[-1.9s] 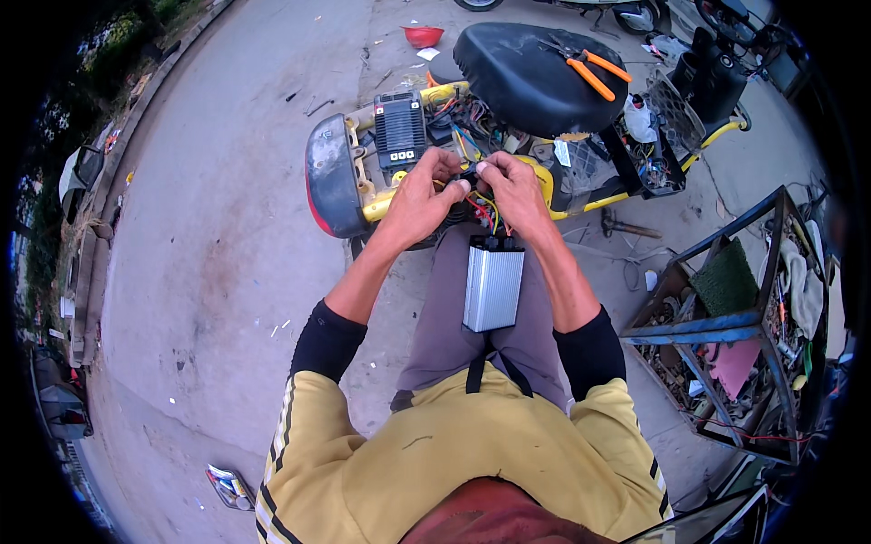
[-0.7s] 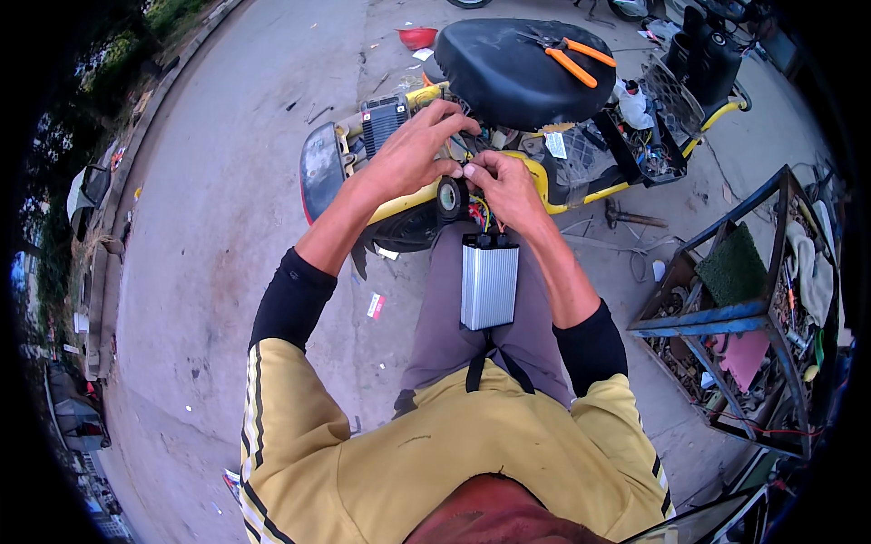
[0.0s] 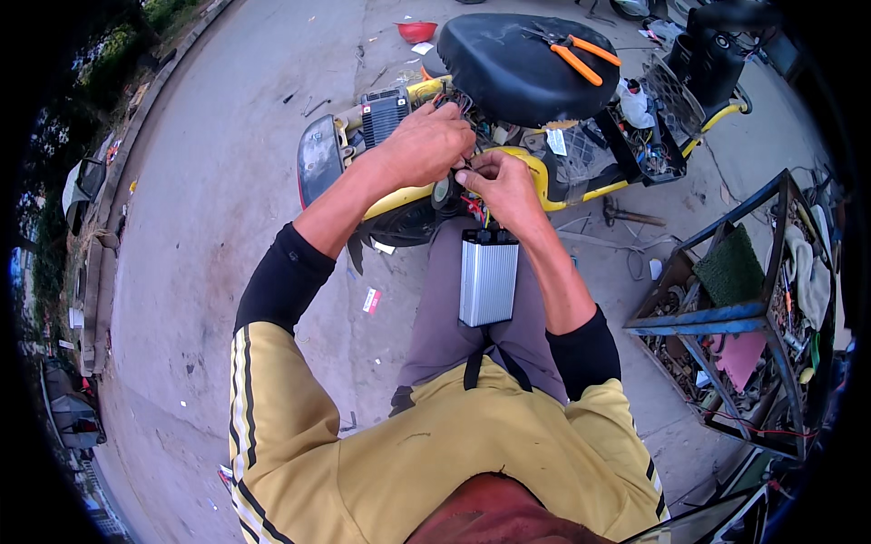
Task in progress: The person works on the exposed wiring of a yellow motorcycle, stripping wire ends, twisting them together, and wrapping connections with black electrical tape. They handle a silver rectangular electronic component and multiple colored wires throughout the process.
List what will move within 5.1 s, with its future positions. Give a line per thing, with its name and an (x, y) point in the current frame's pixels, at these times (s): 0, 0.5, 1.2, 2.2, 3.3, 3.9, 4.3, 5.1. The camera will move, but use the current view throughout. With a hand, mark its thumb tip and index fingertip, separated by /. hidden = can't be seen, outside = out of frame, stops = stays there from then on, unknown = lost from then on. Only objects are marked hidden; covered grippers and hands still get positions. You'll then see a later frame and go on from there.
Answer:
black electrical tape roll: (445, 192) (447, 191) (438, 223) (435, 226) (430, 237) (425, 281) (551, 68) (528, 50)
bundle of colored wires with connectors: (475, 203) (471, 176) (484, 201) (484, 203) (490, 207) (487, 205) (486, 203) (457, 197)
left hand: (455, 162)/(458, 155) (453, 162)/(454, 153) (455, 169)/(456, 160) (436, 204)/(446, 197) (430, 225)/(435, 214) (431, 217)/(437, 214) (436, 222)/(437, 218) (426, 230)/(426, 222)
right hand: (461, 176)/(472, 167) (448, 187)/(475, 174) (437, 210)/(440, 217) (438, 215)/(439, 217) (437, 217)/(424, 225) (435, 273)/(429, 280) (548, 97)/(556, 74) (460, 185)/(462, 177)

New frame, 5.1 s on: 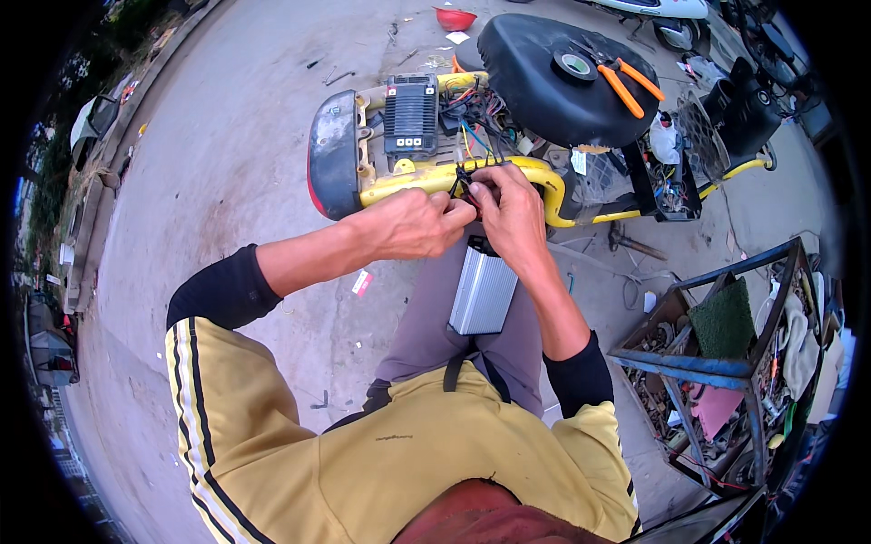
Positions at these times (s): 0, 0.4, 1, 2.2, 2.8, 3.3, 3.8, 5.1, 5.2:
left hand: (432, 226)/(434, 218) (418, 224)/(422, 215) (411, 228)/(429, 212) (453, 182)/(455, 190) (443, 181)/(443, 182) (450, 189)/(446, 185) (459, 194)/(452, 183) (463, 166)/(462, 160) (468, 166)/(469, 162)
right hand: (476, 186)/(478, 179) (469, 179)/(472, 168) (446, 190)/(444, 201) (461, 188)/(453, 195) (465, 192)/(464, 199) (468, 165)/(474, 165) (479, 162)/(477, 165) (480, 169)/(490, 164) (482, 169)/(495, 163)

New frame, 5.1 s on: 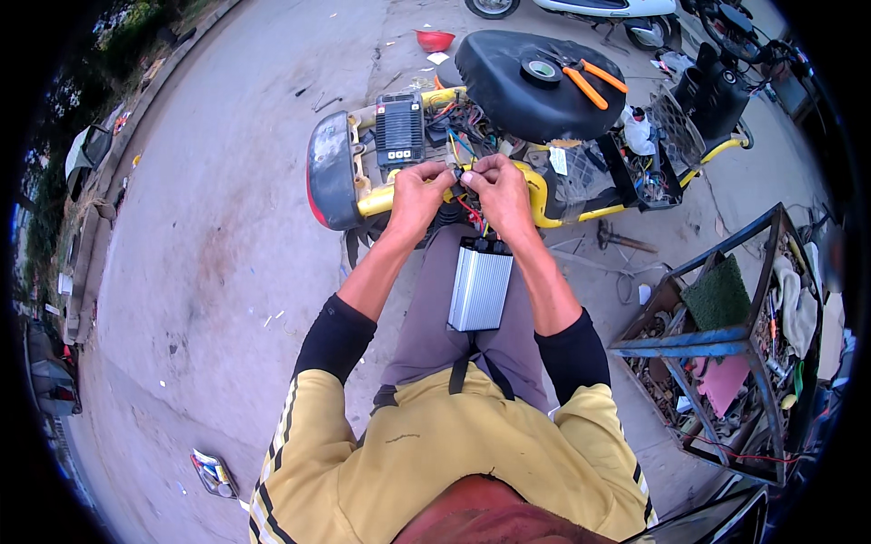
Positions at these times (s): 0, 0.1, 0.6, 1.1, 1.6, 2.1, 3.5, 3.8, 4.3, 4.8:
right hand: (467, 176)/(476, 171) (469, 176)/(480, 170) (475, 171)/(477, 171) (476, 166)/(480, 168) (478, 166)/(480, 167) (474, 166)/(477, 163) (474, 166)/(477, 163) (472, 172)/(476, 167) (473, 197)/(463, 177) (473, 208)/(459, 182)

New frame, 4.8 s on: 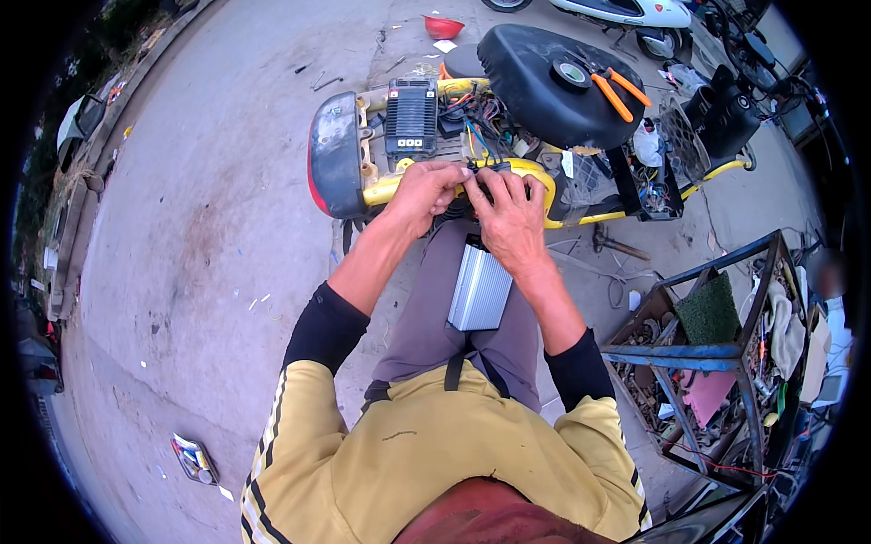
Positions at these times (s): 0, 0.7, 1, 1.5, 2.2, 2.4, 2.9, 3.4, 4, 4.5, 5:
left hand: (465, 173)/(464, 178) (469, 173)/(471, 172) (468, 176)/(468, 169) (461, 167)/(466, 164) (461, 160)/(461, 168) (450, 164)/(448, 163) (467, 166)/(471, 167) (465, 162)/(468, 166) (450, 136)/(454, 144) (468, 145)/(460, 157) (475, 150)/(467, 158)
right hand: (482, 206)/(471, 178) (483, 170)/(484, 169) (481, 170)/(483, 169) (476, 174)/(482, 173) (481, 169)/(482, 170) (481, 170)/(481, 170) (480, 170)/(481, 171) (481, 170)/(480, 165) (475, 166)/(477, 170) (471, 169)/(478, 170) (479, 173)/(482, 175)

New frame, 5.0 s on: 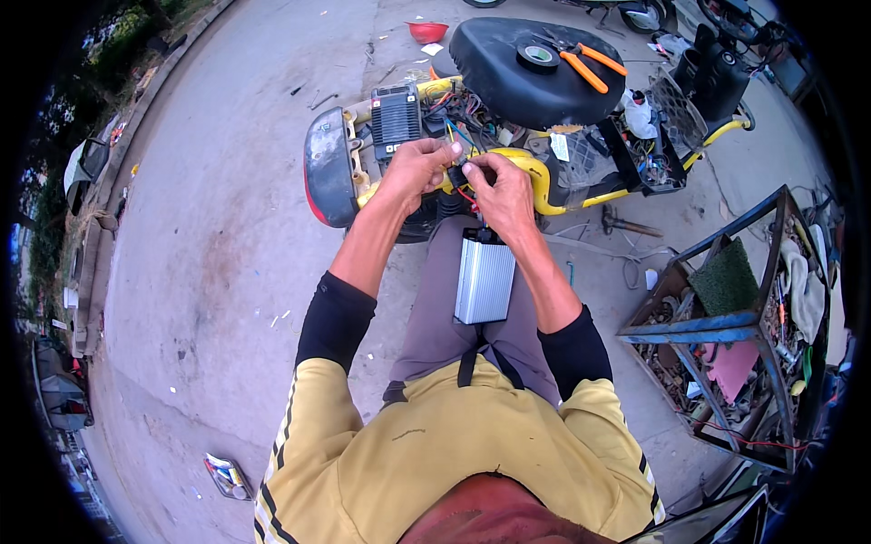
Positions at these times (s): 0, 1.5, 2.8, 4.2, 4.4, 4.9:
silver ribbed controller box: (485, 277) (485, 277) (485, 277) (477, 286) (466, 287) (443, 282)
bundle of colored wires with connectors: (465, 190) (471, 194) (481, 202) (468, 201) stops
left hand: (460, 145)/(454, 155) (463, 140)/(457, 153) (469, 161)/(455, 168) (463, 280)/(447, 240) (448, 277)/(440, 241) (467, 307)/(412, 232)
right hand: (466, 168)/(471, 169) (472, 164)/(477, 165) (489, 191)/(486, 178) (490, 268)/(510, 236) (469, 272)/(491, 231) (458, 269)/(475, 236)

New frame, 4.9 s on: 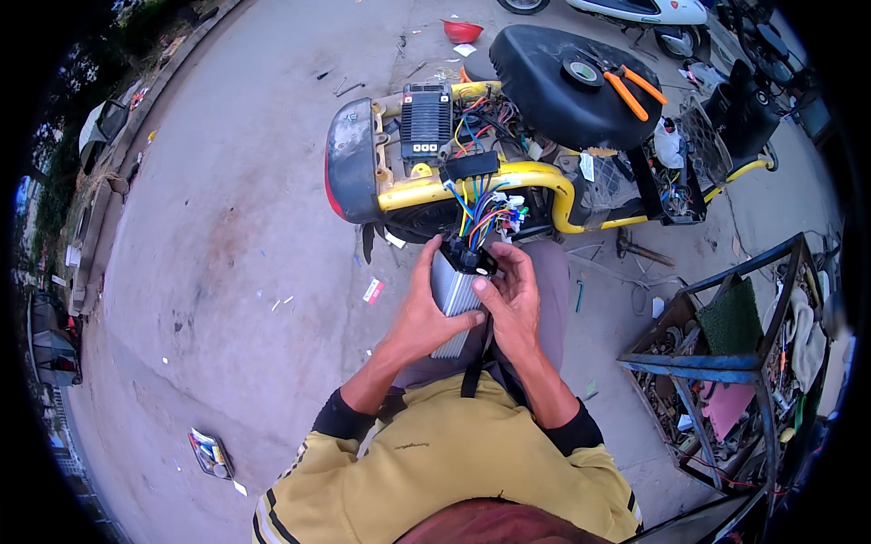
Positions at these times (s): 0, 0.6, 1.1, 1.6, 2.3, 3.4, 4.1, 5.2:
silver ribbed controller box: (457, 292) (371, 127) (338, 130) (346, 131) stops
bundle of colored wires with connectors: (486, 211) (486, 211) (429, 143) (431, 146) (421, 154) (431, 169) (427, 168) (444, 167)
left hand: (478, 320)/(432, 236) (348, 156)/(385, 91) (388, 164)/(412, 120) (417, 148)/(416, 136) (404, 162)/(401, 144) (411, 177)/(396, 180) (392, 173)/(404, 158) (425, 180)/(433, 155)
right hand: (475, 281)/(496, 249) (636, 541)/outside outside (511, 353)/(504, 339) (443, 183)/(451, 145) (461, 189)/(455, 165) (444, 174)/(439, 152) (458, 148)/(448, 144)

